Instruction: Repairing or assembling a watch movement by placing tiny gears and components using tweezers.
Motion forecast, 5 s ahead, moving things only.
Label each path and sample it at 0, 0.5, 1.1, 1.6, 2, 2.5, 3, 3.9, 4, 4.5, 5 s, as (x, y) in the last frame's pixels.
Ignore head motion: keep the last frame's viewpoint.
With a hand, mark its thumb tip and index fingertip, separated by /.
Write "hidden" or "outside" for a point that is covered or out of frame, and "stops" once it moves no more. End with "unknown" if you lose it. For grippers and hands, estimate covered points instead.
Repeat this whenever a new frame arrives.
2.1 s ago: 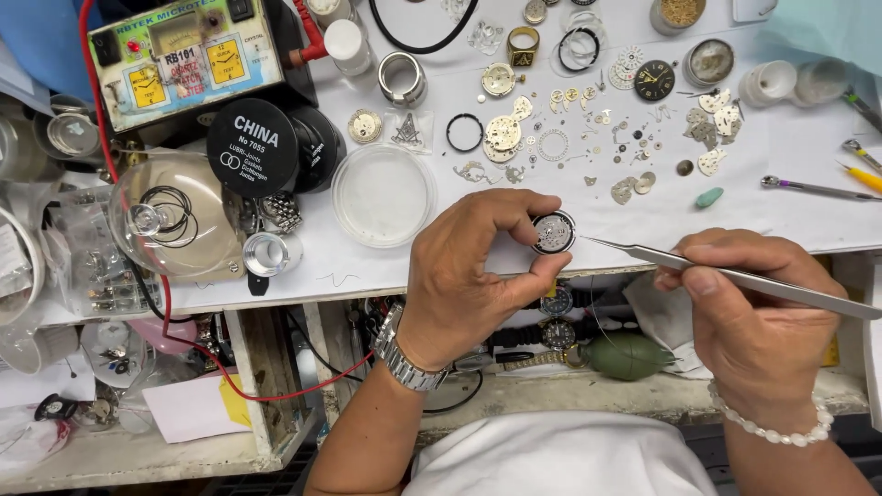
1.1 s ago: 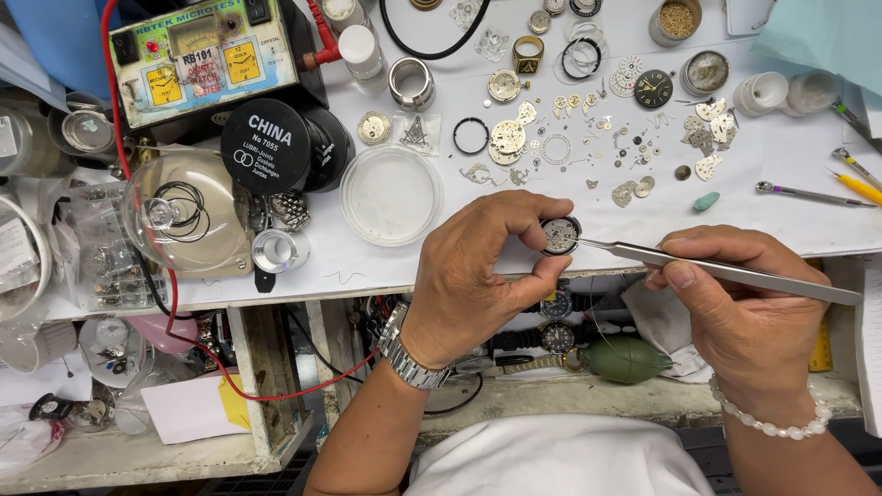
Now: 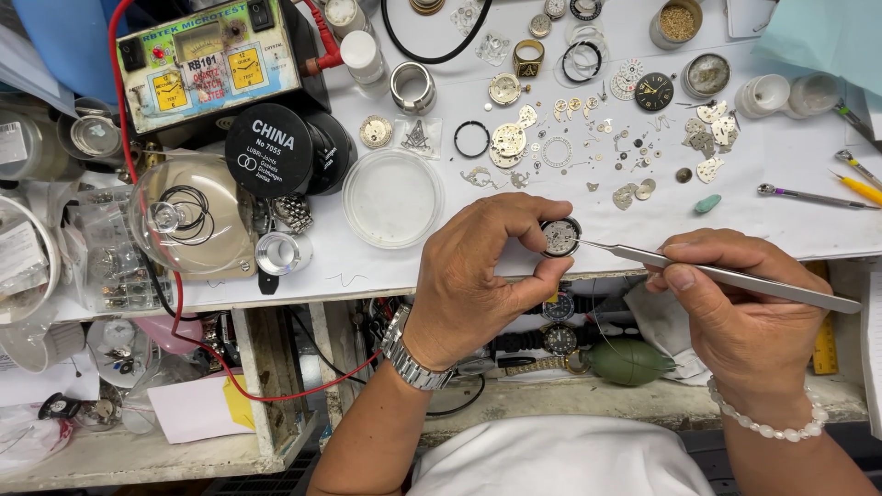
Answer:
steel tweezers: (722, 276) (741, 274) (673, 234) (646, 234) (680, 269) (695, 276) (714, 270) (713, 255) (713, 259) (733, 244) (663, 230)
left hand: (569, 253)/(534, 243) (568, 247)/(534, 235) (596, 288)/(529, 280) (595, 292)/(524, 295) (591, 303)/(518, 309) (596, 299)/(528, 301) (595, 295)/(530, 298) (594, 295)/(532, 297) (595, 295)/(532, 297) (601, 296)/(532, 301) (599, 294)/(525, 304)
right hand: (674, 267)/(679, 249) (695, 263)/(707, 245) (661, 218)/(670, 211) (635, 227)/(636, 212) (659, 255)/(685, 252) (676, 267)/(694, 265) (695, 256)/(708, 253) (695, 239)/(708, 235) (694, 246)/(709, 242) (714, 228)/(727, 225) (651, 216)/(652, 207)

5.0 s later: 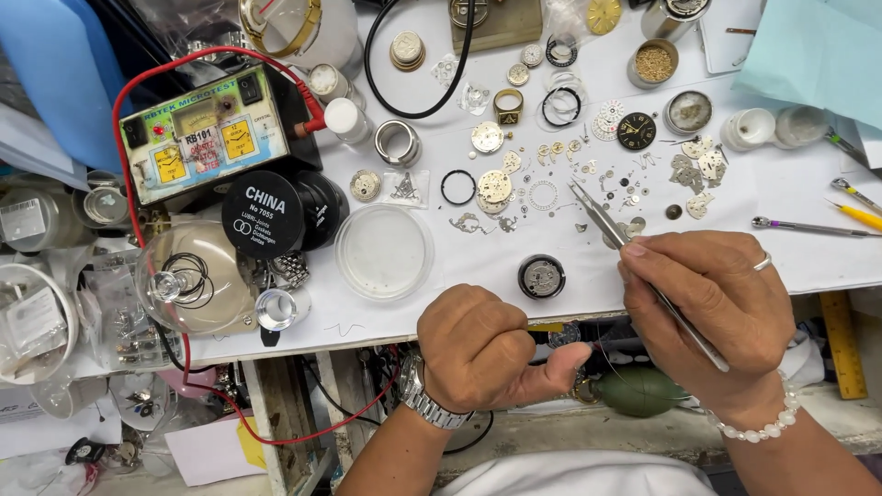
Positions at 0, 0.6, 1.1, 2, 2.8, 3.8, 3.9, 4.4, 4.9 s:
steel tweezers: (649, 276) (625, 262) (603, 244) (662, 257) (756, 309) outside outside outside outside
light blue paper sheet: (820, 58) (820, 58) (820, 58) (820, 58) (820, 58) (820, 58) outside outside outside
left hand: (582, 349)/(513, 357) (579, 360)/(511, 358) (578, 358)/(515, 354) (582, 352)/(511, 357) (580, 348)/(515, 351) outside/(766, 345) outside outside outside
right hand: (637, 261)/(635, 254) (597, 248)/(607, 242) (575, 228)/(581, 224) (626, 236)/(640, 229) (721, 288)/(732, 283) outside outside outside outside

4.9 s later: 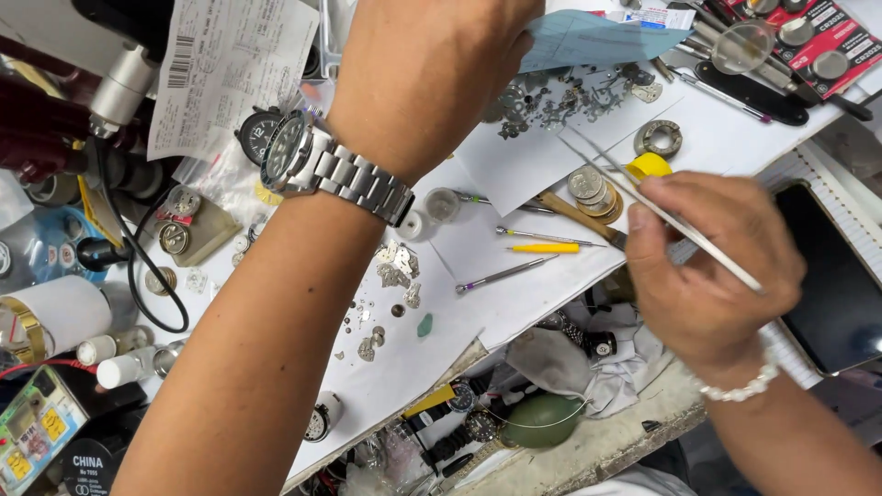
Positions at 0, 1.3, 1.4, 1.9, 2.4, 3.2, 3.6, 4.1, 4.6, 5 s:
steel tweezers: (661, 211) (625, 193) (641, 188) (643, 192) (670, 189) (665, 183) (680, 169) (671, 166) (654, 177) (600, 181)
light blue paper sheet: (593, 41) (586, 32) (587, 31) (580, 29) (577, 28) (575, 30) (574, 26) (577, 21) (578, 19) (582, 13)
left hand: (506, 30)/(502, 32) (500, 41)/(487, 32) (500, 41)/(488, 30) (493, 39)/(484, 27) (492, 35)/(475, 27) (493, 27)/(478, 31) (493, 29)/(479, 27) (493, 27)/(479, 23) (491, 23)/(480, 22) (497, 29)/(481, 16)
right hand: (642, 199)/(651, 192) (614, 180)/(620, 175) (624, 178)/(633, 169) (628, 183)/(636, 174) (654, 177)/(668, 167) (651, 173)/(662, 161) (665, 157)/(678, 148) (654, 154)/(666, 143) (638, 168)/(650, 156) (594, 178)/(598, 164)

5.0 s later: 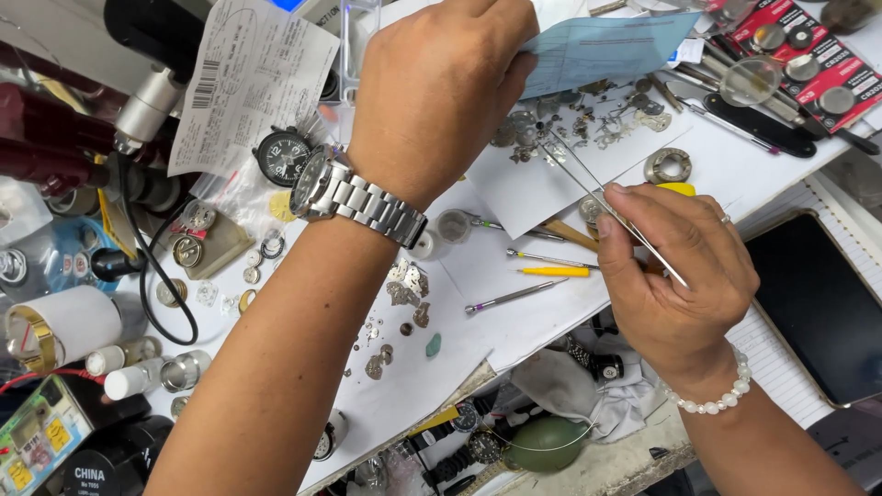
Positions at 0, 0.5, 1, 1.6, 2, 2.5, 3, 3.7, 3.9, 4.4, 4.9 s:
steel tweezers: (617, 214) (595, 219) (631, 214) (628, 216) (627, 221) (620, 220) (626, 230) (606, 219) (596, 224) (633, 223) (638, 221)
right hand: (611, 209)/(616, 197) (586, 211)/(589, 199) (623, 207)/(626, 198) (624, 208)/(626, 199) (619, 211)/(624, 203) (616, 212)/(615, 206) (618, 222)/(622, 213) (602, 217)/(607, 209) (587, 222)/(593, 215) (628, 217)/(634, 210) (628, 215)/(636, 208)

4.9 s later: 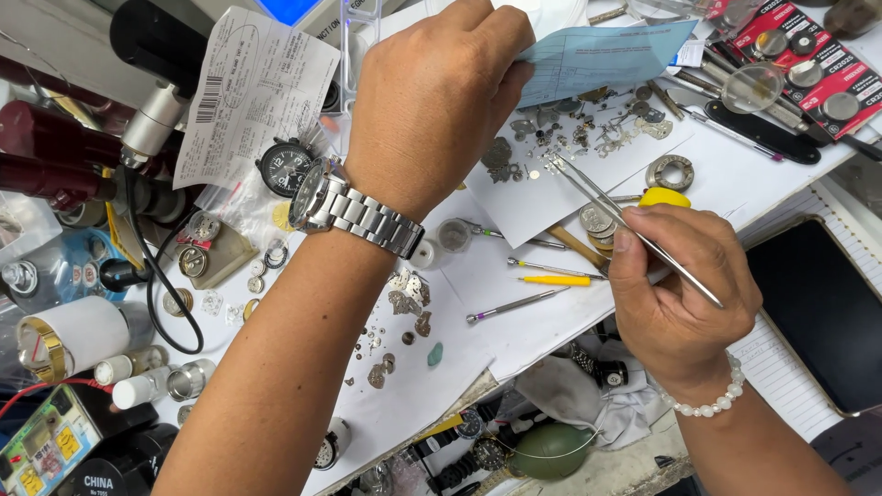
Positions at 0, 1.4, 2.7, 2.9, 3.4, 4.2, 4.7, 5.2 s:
steel tweezers: (638, 230) (612, 224) (622, 219) (635, 216) (650, 210) (642, 215) (664, 236) (664, 232)
right hand: (629, 224)/(636, 218) (610, 221)/(615, 212) (616, 215)/(625, 206) (631, 213)/(638, 202) (645, 208)/(656, 195) (638, 208)/(644, 200) (655, 227)/(664, 218) (654, 223)/(663, 218)

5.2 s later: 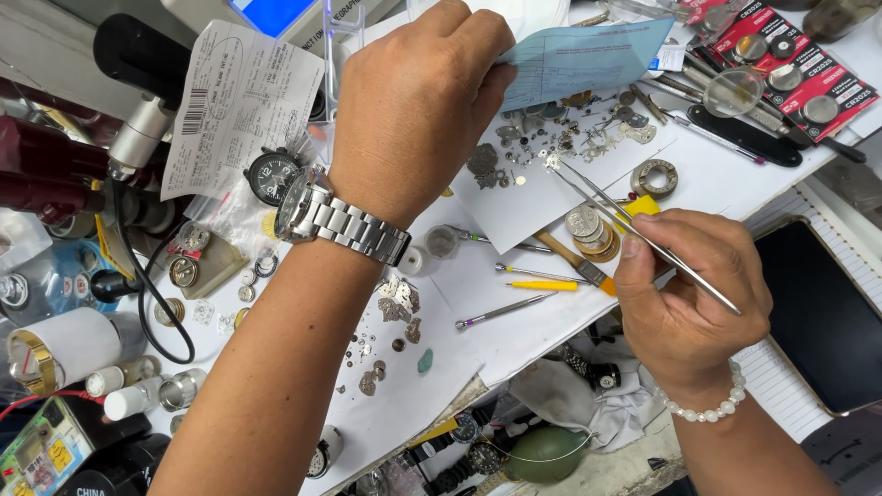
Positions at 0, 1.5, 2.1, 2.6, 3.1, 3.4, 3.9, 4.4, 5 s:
steel tweezers: (648, 237) (614, 236) (613, 237) (618, 238) (628, 238) (621, 233) (644, 244) (658, 226) (657, 217)
left hand: (497, 71)/(480, 63) (497, 74)/(488, 56) (500, 74)/(478, 63) (500, 75)/(477, 63) (498, 73)/(476, 62) (497, 74)/(477, 61) (497, 74)/(474, 65) (494, 71)/(479, 65) (487, 56)/(478, 62)
right hand: (638, 228)/(647, 223) (608, 226)/(615, 223) (606, 230)/(611, 227) (614, 230)/(620, 227) (619, 228)/(626, 225) (618, 225)/(623, 222) (639, 232)/(645, 230) (653, 216)/(658, 211) (652, 210)/(658, 200)

